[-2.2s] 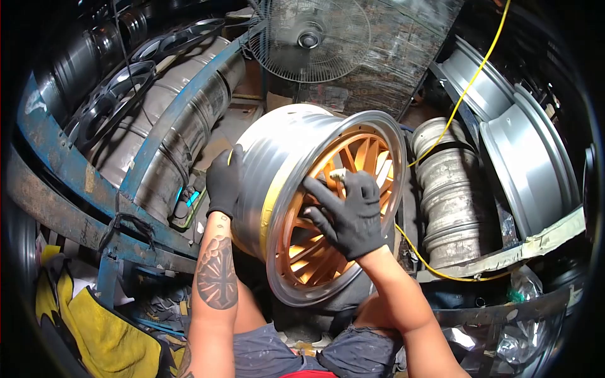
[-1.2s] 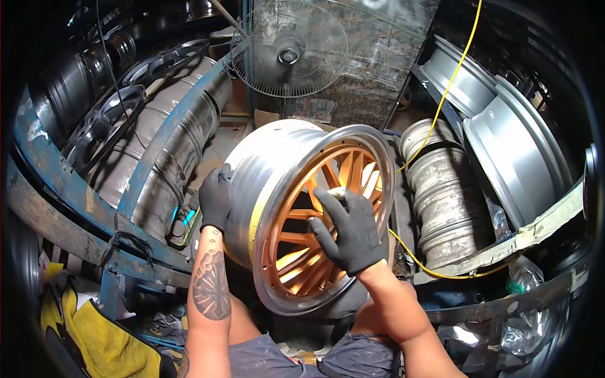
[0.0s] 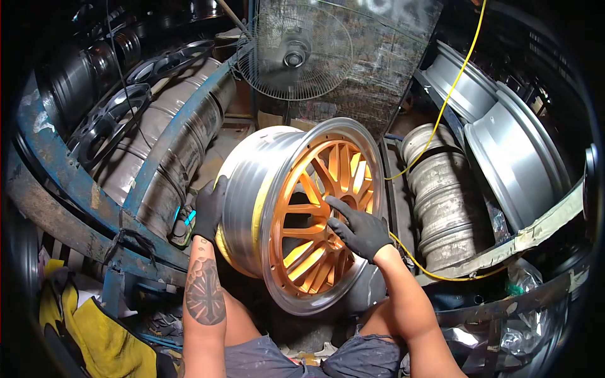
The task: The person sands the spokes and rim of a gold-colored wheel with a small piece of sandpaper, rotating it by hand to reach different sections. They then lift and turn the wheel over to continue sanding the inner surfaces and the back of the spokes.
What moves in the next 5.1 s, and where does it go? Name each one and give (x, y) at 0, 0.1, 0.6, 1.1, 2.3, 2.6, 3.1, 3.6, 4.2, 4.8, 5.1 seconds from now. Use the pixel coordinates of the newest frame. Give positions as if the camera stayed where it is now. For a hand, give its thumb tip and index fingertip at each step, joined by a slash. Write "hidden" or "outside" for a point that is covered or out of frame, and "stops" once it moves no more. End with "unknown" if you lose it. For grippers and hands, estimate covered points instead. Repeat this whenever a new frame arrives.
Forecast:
gold-spoked wheel with silver rim: (302, 213) (302, 213) (304, 213) (306, 212) (309, 214) (303, 219) (293, 233) (281, 228) (287, 226) stops
small crumpled pale wad: hidden hidden hidden hidden hidden hidden hidden (330, 244) (336, 242) (342, 261) (340, 272)
left hand: (222, 176)/(224, 185) (222, 177)/(225, 185) (225, 176)/(226, 183) (226, 173)/(228, 185) (228, 174)/(227, 186) (220, 184)/(225, 194) (205, 210)/(210, 213) (208, 211)/(206, 208) (223, 285)/(219, 276) (193, 332)/(191, 334) (188, 332)/(186, 332)
right hand: (331, 222)/(330, 197) (332, 223)/(331, 198) (333, 200)/(328, 190) (334, 185)/(344, 185) (349, 222)/(341, 206) (341, 229)/(336, 210) (325, 251)/(320, 227) (330, 253)/(324, 226) (340, 249)/(330, 226) (343, 268)/(342, 248) (340, 278)/(341, 261)

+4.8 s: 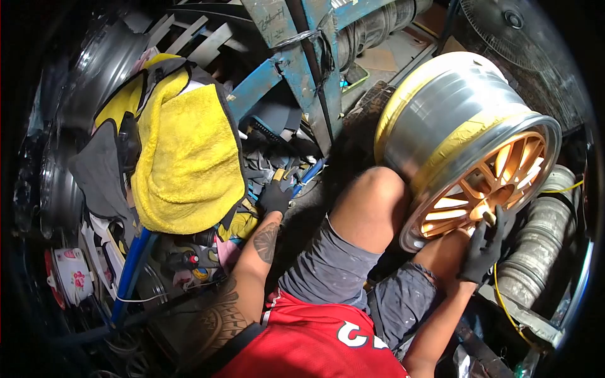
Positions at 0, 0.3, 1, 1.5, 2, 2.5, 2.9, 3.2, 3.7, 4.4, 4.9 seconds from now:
gold-spoked wheel with silver rim: (467, 153) (468, 153) (472, 158) (510, 183) (538, 224) (474, 167) (477, 171) (476, 166) (476, 160) stops
small gray sandpaper piece: (278, 180) (275, 178) hidden hidden (442, 312) (466, 291) (504, 232) (520, 205) (515, 187) (528, 192) (517, 188)
small crumpled pale wad: (489, 217) (477, 225) hidden hidden (443, 301) (481, 269) (506, 222) (527, 203) hidden hidden hidden
left hand: (283, 189)/(279, 189) (278, 186)/(274, 185) (247, 186)/(245, 183) (279, 189)/(277, 180) (446, 311)/(466, 304) (471, 64)/(460, 51) (475, 63)/(464, 54) (479, 64)/(466, 54) (484, 67)/(470, 53) stops
right hand: (485, 224)/(498, 206) (473, 231)/(484, 216) (468, 229)/(472, 216) (464, 240)/(473, 225) (434, 326)/(434, 321) (480, 288)/(475, 283) (506, 229)/(508, 223) (510, 212)/(519, 194) (514, 201)/(513, 192) (525, 211)/(523, 194) (517, 204)/(514, 194)

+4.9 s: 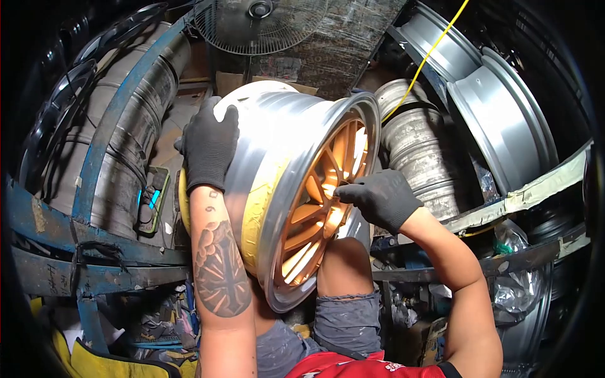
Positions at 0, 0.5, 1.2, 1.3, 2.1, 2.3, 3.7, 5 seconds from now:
gold-spoked wheel with silver rim: (289, 191) (288, 191) (291, 191) (290, 191) (293, 191) (300, 192) stops
small gray sandpaper piece: (340, 187) (337, 187) (346, 186) (340, 187) (375, 172) (382, 171) (344, 190) (370, 200)
left hand: (230, 107)/(216, 102) (230, 108)/(214, 104) (231, 109)/(214, 102) (232, 108)/(215, 101) (227, 108)/(214, 101) (227, 107)/(214, 101) (239, 105)/(222, 97) (241, 104)/(227, 94)
right hand: (352, 199)/(341, 195) (349, 201)/(340, 196) (360, 202)/(344, 193) (354, 201)/(341, 194) (375, 176)/(362, 170) (382, 173)/(370, 166) (351, 204)/(342, 198) (375, 216)/(367, 203)

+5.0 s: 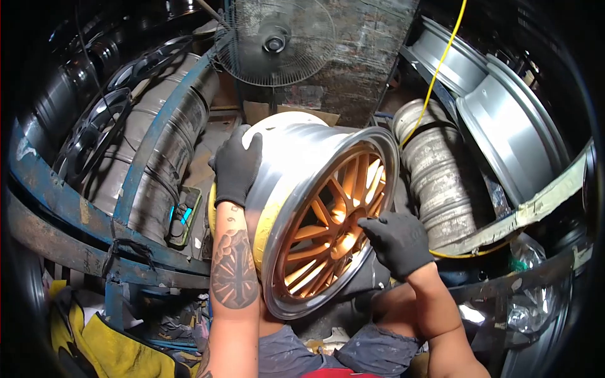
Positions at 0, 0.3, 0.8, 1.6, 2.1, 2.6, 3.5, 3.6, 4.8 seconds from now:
small gray sandpaper piece: (367, 219) (371, 224) (377, 231) (362, 215) (362, 217) (365, 215) (356, 219) (364, 216) (368, 178)
right hand: (372, 234)/(364, 222) (370, 233)/(348, 219) (372, 235)/(366, 217) (367, 224)/(345, 213) (368, 226)/(344, 213) (364, 229)/(350, 211) (361, 231)/(345, 213) (365, 229)/(353, 208) (367, 197)/(354, 169)

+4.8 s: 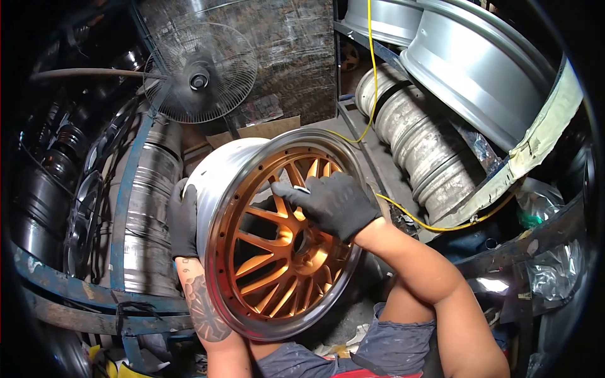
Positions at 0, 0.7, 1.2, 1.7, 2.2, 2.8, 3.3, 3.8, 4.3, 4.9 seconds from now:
small gray sandpaper piece: (300, 189) (317, 185) (317, 185) (316, 199) (315, 195) (317, 190) (320, 203) (320, 202) (320, 195) (308, 192)
right hand: (308, 208)/(277, 188) (321, 202)/(294, 185) (322, 202)/(295, 185) (330, 217)/(298, 197) (327, 207)/(295, 197) (330, 203)/(295, 193) (329, 213)/(298, 203) (322, 209)/(321, 196) (320, 204)/(313, 187) (319, 195)/(300, 192)

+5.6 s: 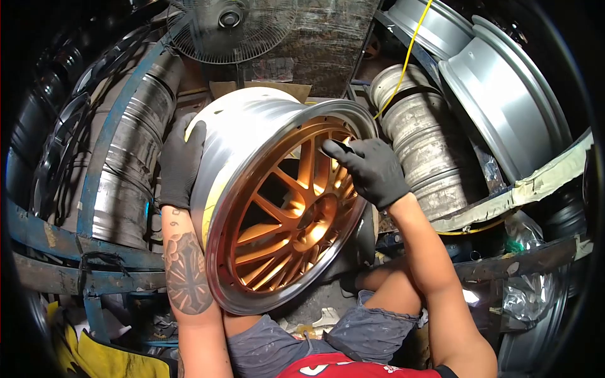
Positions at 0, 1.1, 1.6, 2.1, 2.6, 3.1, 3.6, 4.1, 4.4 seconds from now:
gold-spoked wheel with silver rim: (282, 198) (282, 197) (281, 198) (284, 198) (284, 200) (285, 200) (286, 199) (264, 204) (262, 202)
small gray sandpaper piece: (341, 146) hidden hidden (359, 197) (371, 172) (363, 185) (344, 182) hidden hidden
small crumpled pale wad: hidden hidden hidden hidden (383, 152) (347, 182) (335, 177) hidden hidden
right hand: (352, 168)/(324, 148) (354, 214)/(333, 186) (339, 225)/(320, 188) (354, 206)/(347, 182) (368, 183)/(363, 166) (357, 189)/(349, 178) (343, 194)/(338, 175) (342, 187)/(325, 178) (340, 188)/(320, 179)

